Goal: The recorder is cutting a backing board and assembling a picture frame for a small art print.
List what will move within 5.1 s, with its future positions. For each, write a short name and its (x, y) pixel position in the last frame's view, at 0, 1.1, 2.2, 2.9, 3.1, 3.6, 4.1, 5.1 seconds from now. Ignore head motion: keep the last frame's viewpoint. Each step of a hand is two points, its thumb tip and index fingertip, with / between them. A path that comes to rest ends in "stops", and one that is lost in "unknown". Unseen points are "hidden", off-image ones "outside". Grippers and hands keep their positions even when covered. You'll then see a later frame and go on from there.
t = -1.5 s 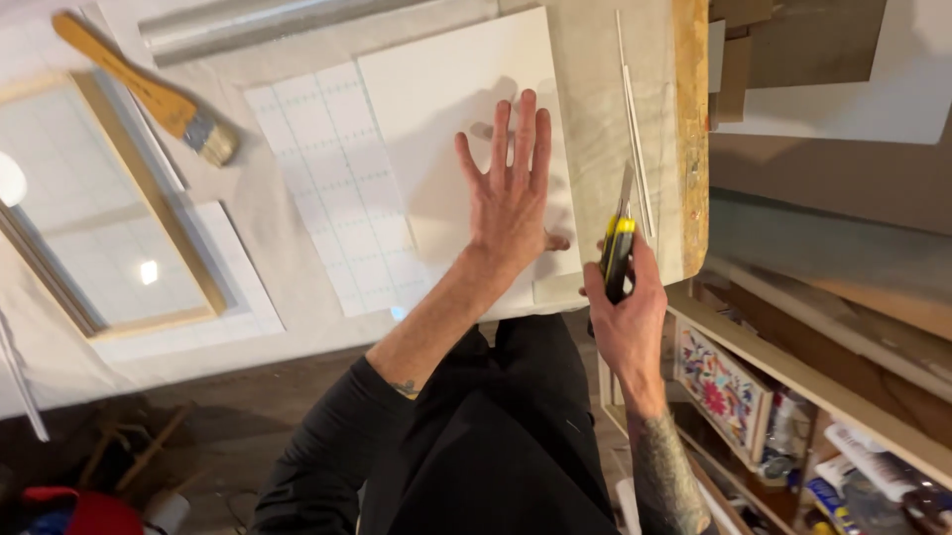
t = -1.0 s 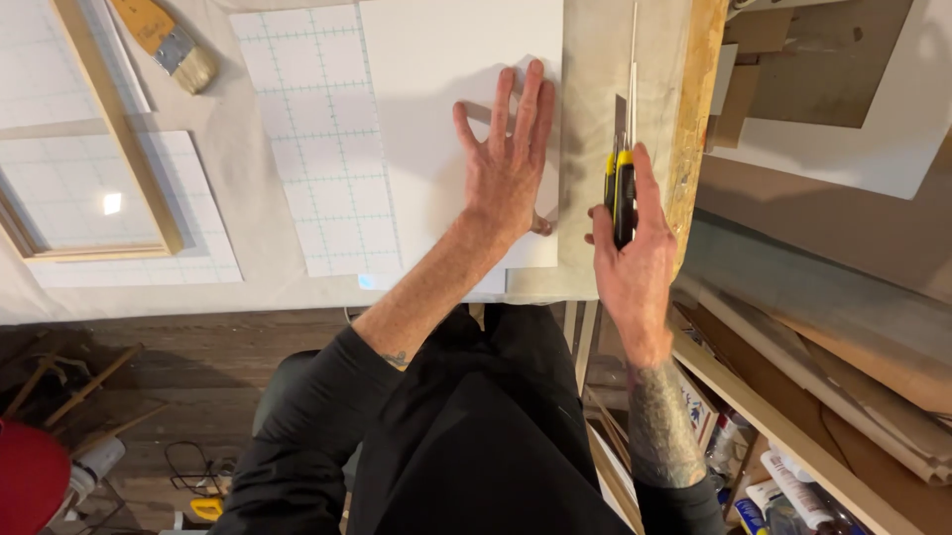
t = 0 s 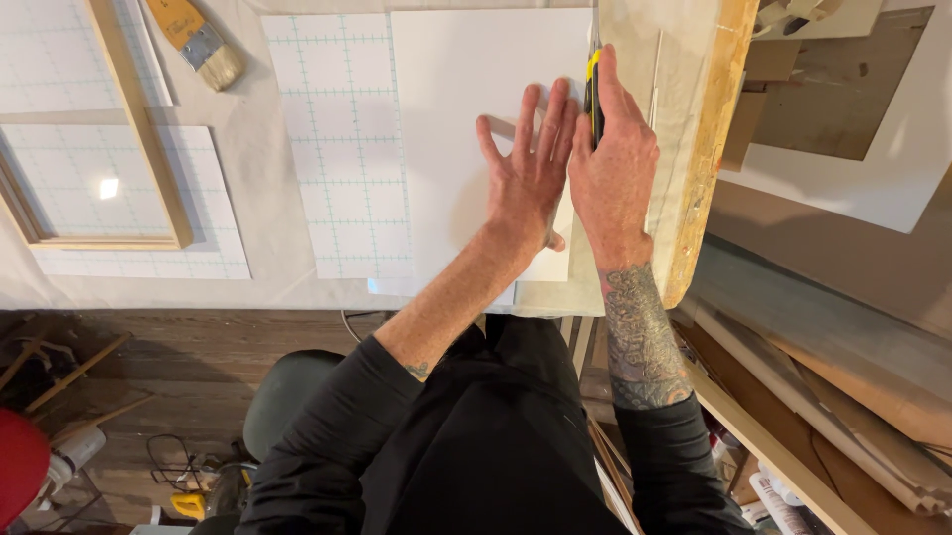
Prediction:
yellow and black utility knife: (593, 86) (593, 113) (592, 207) (588, 273) (586, 283) (583, 320) (580, 366) (601, 91)
left hand: (553, 249)/(568, 105) (558, 249)/(569, 107) (554, 226)/(572, 104) (565, 245)/(572, 105) (562, 243)/(572, 106) (564, 246)/(571, 107) (563, 246)/(570, 105) (560, 254)/(576, 110)
right hand: (584, 114)/(610, 41) (584, 139)/(605, 73) (586, 238)/(606, 180) (580, 295)/(601, 245) (579, 310)/(599, 261) (574, 345)/(594, 301) (575, 389)/(593, 345) (591, 116)/(619, 47)

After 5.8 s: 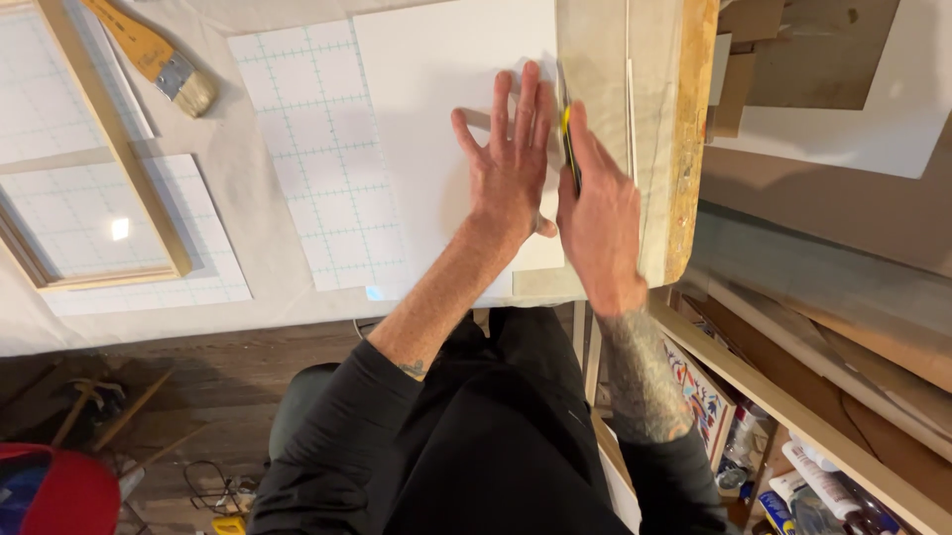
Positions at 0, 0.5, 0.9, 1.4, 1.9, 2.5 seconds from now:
yellow and black utility knife: (568, 134) (632, 197) (681, 196) (752, 314) (749, 348) (676, 230)
thin white offcut strips: (631, 119) (631, 119) (631, 119) (631, 196) (627, 189) (633, 197)
left hand: (548, 237)/(542, 91) (556, 237)/(540, 91) (561, 199)/(554, 99) (602, 155)/(598, 157) (600, 148)/(593, 149) (605, 176)/(610, 173)
right hand: (568, 173)/(581, 105) (600, 217)/(656, 162) (633, 218)/(699, 165) (702, 308)/(746, 288) (704, 342)/(741, 323) (626, 241)/(678, 225)

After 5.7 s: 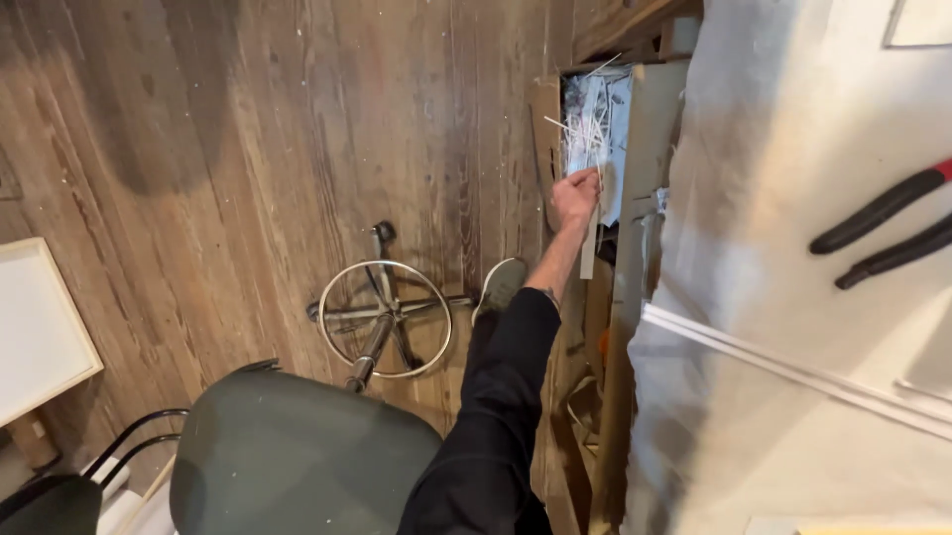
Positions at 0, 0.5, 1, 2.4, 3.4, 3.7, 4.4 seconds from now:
left hand: (596, 171)/(596, 166) (597, 307)/(586, 302) (534, 529)/(541, 498) outside unknown

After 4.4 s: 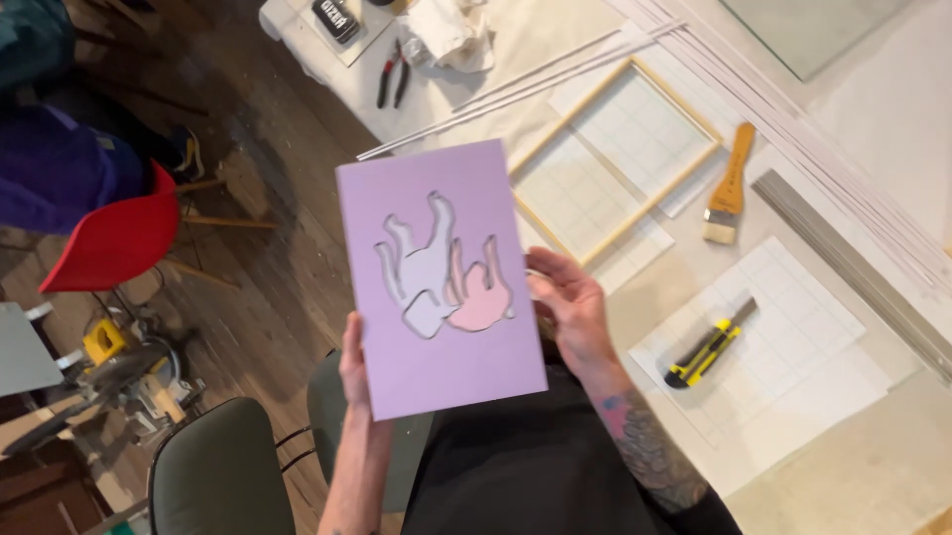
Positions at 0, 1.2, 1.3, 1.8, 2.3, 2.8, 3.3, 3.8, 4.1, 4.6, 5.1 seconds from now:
purple art print on white backing board: (442, 278) (341, 222) (335, 224) (326, 261) (329, 268) (344, 297) (384, 258) (424, 232) (425, 215) (411, 208) (401, 201)
wide wooden-handled brush: (730, 186) (552, 191) (477, 198) (419, 130) (352, 52) (335, 230) (335, 281) (383, 85) (313, 323) (384, 278) (399, 178)
left hand: (356, 318)/(396, 296) (189, 217)/(222, 203) (185, 219)/(218, 207) (166, 261)/(200, 249) (166, 265)/(202, 253) (175, 280)/(210, 272) (223, 245)/(253, 237) (264, 229)/(296, 222) (268, 223)/(295, 216) (250, 217)/(277, 210) (247, 215)/(273, 207)
right hand: (534, 279)/(532, 251) (528, 205)/(526, 190) (457, 212)/(453, 191) (331, 53)/(332, 61) (308, 80)/(287, 71) (324, 198)/(279, 197) (331, 246)/(283, 243) (333, 65)/(319, 55) (318, 278)/(276, 263) (360, 268)/(346, 253) (350, 203)/(349, 193)

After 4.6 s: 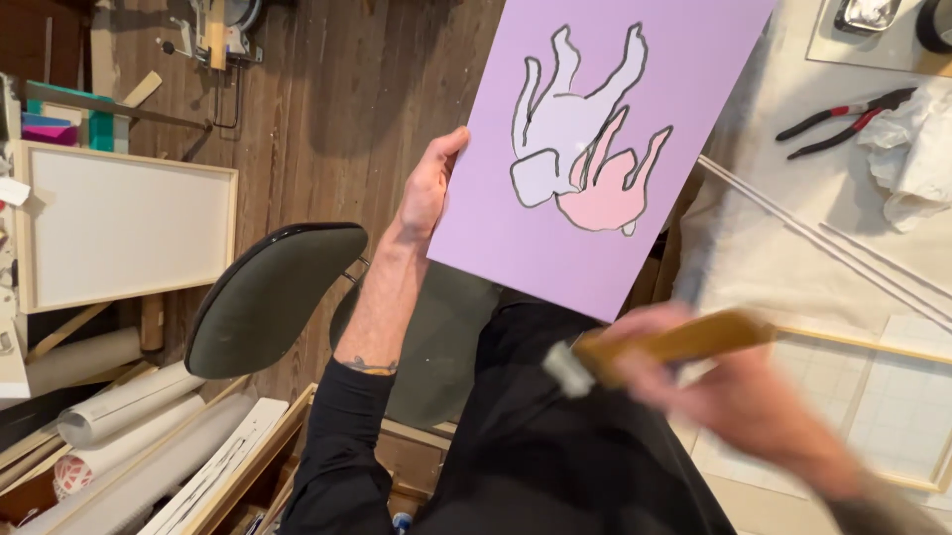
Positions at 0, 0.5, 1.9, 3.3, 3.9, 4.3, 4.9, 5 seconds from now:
purple art print on white backing board: (592, 134) (581, 115) (556, 86) (576, 111) (612, 121) (574, 72) outside outside
wide wooden-handled brush: (662, 349) (775, 243) (627, 370) (851, 287) (765, 208) (717, 162) (727, 21) (706, 7)
left hand: (456, 131)/(494, 134) (448, 123)/(487, 123) (425, 115)/(471, 109) (442, 146)/(477, 146) (451, 159)/(499, 163) (411, 78)/(486, 46) outside outside
right hand: (655, 344)/(647, 318) (701, 264)/(703, 243) (631, 357)/(620, 327) (848, 239)/(817, 267) (711, 206)/(692, 188) (660, 167)/(650, 147) (729, 20)/outside outside

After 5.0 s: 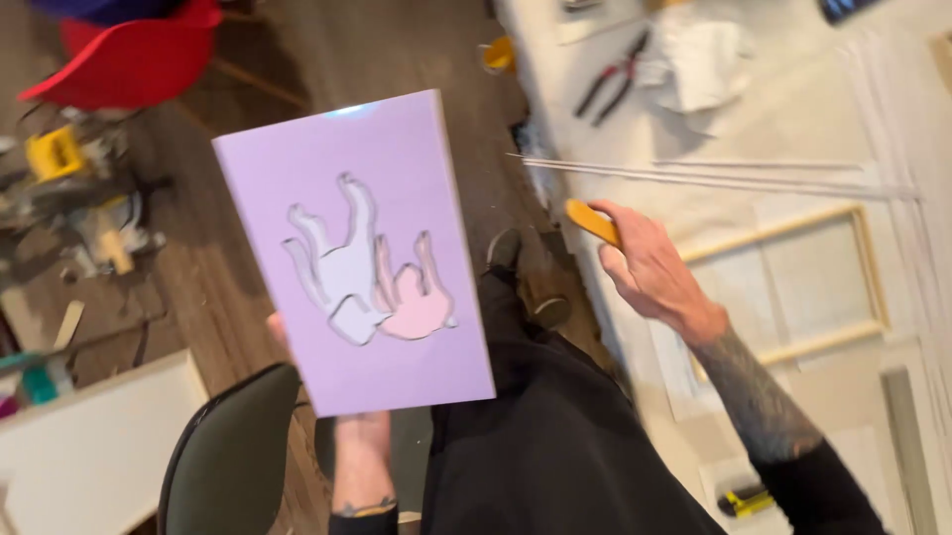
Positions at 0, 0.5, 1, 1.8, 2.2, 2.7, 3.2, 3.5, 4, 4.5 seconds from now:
purple art print on white backing board: (364, 260) (365, 233) (393, 229) (456, 255) (473, 278) (567, 285) (900, 314) (880, 376) (896, 352) (906, 345)
wide wooden-handled brush: (602, 227) (612, 141) (623, 158) (669, 184) stops
left hand: (294, 295)/(349, 234) (282, 290)/(316, 235) (305, 271)/(341, 229) (320, 270)/(342, 197) (405, 290)/(355, 212) (524, 301)/(484, 232) (732, 320)/(762, 252) (784, 357)/(814, 304) (820, 344)/(856, 288) (820, 340)/(848, 281)
right hand: (608, 241)/(600, 203) (617, 143)/(589, 116) (619, 179)/(598, 147) (551, 244)/(594, 191) (551, 250)/(597, 200) (637, 303)/(705, 262) (799, 418)/(886, 431) (815, 435)/(871, 450) (842, 405)/(890, 421) (853, 400)/(898, 414)

